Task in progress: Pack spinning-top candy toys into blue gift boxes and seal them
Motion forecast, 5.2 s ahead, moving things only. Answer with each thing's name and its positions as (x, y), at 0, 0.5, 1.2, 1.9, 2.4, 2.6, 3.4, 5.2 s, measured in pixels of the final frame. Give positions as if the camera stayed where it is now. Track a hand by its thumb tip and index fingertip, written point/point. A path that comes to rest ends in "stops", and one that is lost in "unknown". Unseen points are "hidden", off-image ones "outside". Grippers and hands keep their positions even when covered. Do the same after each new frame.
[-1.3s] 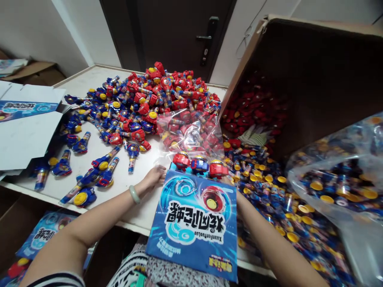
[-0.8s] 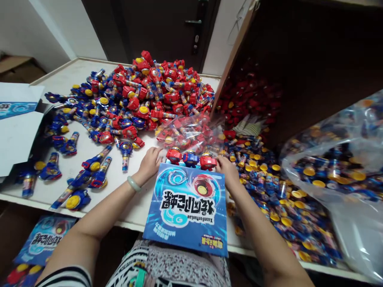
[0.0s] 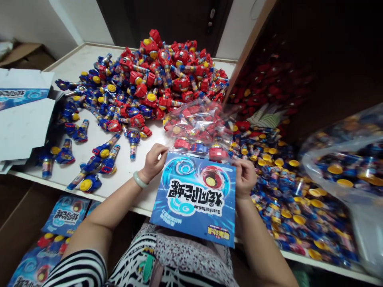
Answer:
clear plastic wrapping bag: (199, 130) (201, 132) (201, 139) (196, 144) (195, 152) (197, 156) (193, 165) (183, 197)
left hand: (168, 153)/(169, 153) (176, 157)/(174, 149) (165, 168)/(169, 167) (166, 167)/(167, 164) (159, 178)/(159, 179) (160, 172)/(161, 172) (154, 187)/(155, 187) (149, 219)/(144, 220)
right hand: (236, 165)/(233, 165) (232, 166)/(232, 168) (231, 178)/(228, 178) (220, 181)/(217, 178) (222, 185)/(220, 183) (220, 198)/(219, 196) (219, 209)/(217, 204) (201, 239)/(199, 235)

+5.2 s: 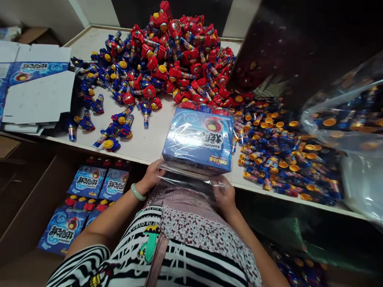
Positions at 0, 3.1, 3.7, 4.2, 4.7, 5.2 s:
clear plastic wrapping bag: (196, 150) (194, 173) (195, 171) (198, 159) (197, 152) (199, 138)
left hand: (168, 166)/(163, 169) (135, 173)/(133, 170) (123, 180)/(137, 183) (150, 177)/(153, 158) (156, 163)/(152, 161) (171, 141)/(168, 142)
right hand: (213, 180)/(210, 180) (310, 217)/(316, 228) (250, 225)/(236, 216) (226, 203)/(224, 182) (222, 179)/(224, 179) (215, 154)/(216, 153)

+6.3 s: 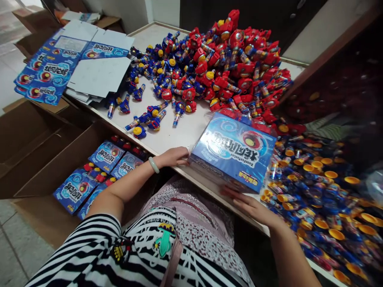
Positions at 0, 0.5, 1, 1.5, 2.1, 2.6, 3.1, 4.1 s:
filled blue gift box: (235, 150) (183, 155) (141, 159) (107, 163) (128, 160) (131, 164) stops
clear plastic wrapping bag: (236, 150) (189, 154) (148, 158) (111, 162) (130, 159) (131, 164) stops
foldable blue and white box with teal flap: (101, 65) (101, 65) (101, 65) (101, 65) (101, 65) (101, 65) (102, 53) (116, 74)

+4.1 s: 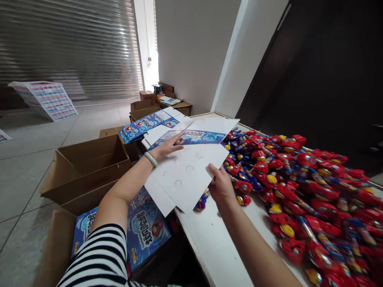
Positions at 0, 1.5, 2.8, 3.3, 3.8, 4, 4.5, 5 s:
foldable blue and white box with teal flap: (189, 159) outside hidden outside outside outside outside outside

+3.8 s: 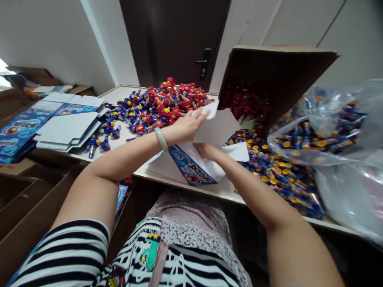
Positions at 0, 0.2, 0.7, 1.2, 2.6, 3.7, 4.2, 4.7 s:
foldable blue and white box with teal flap: (197, 151) (199, 150) (195, 149) (197, 146) (199, 154) (198, 143) (197, 149) (197, 149)
right hand: (194, 141)/(193, 148) (196, 148)/(194, 152) (209, 151)/(204, 148) (230, 118)/(230, 112) (202, 145)/(218, 129) (219, 162)/(217, 165) (229, 170)/(227, 178) (220, 160)/(200, 161)

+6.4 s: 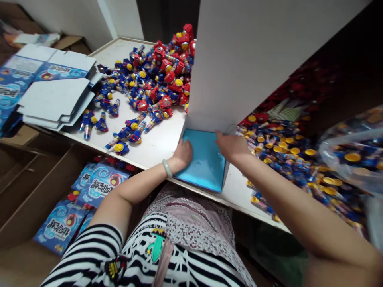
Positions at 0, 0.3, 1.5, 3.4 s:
foldable blue and white box with teal flap: (206, 143) (206, 144) (215, 144) (215, 144)
red spinning-top candy toy: hidden hidden (217, 113) (210, 129)
left hand: (189, 148)/(191, 143) (192, 148)/(192, 144) (181, 109)/(184, 112) (197, 113)/(202, 106)
right hand: (215, 140)/(216, 134) (197, 146)/(202, 137) (208, 116)/(231, 100) (211, 148)/(224, 140)

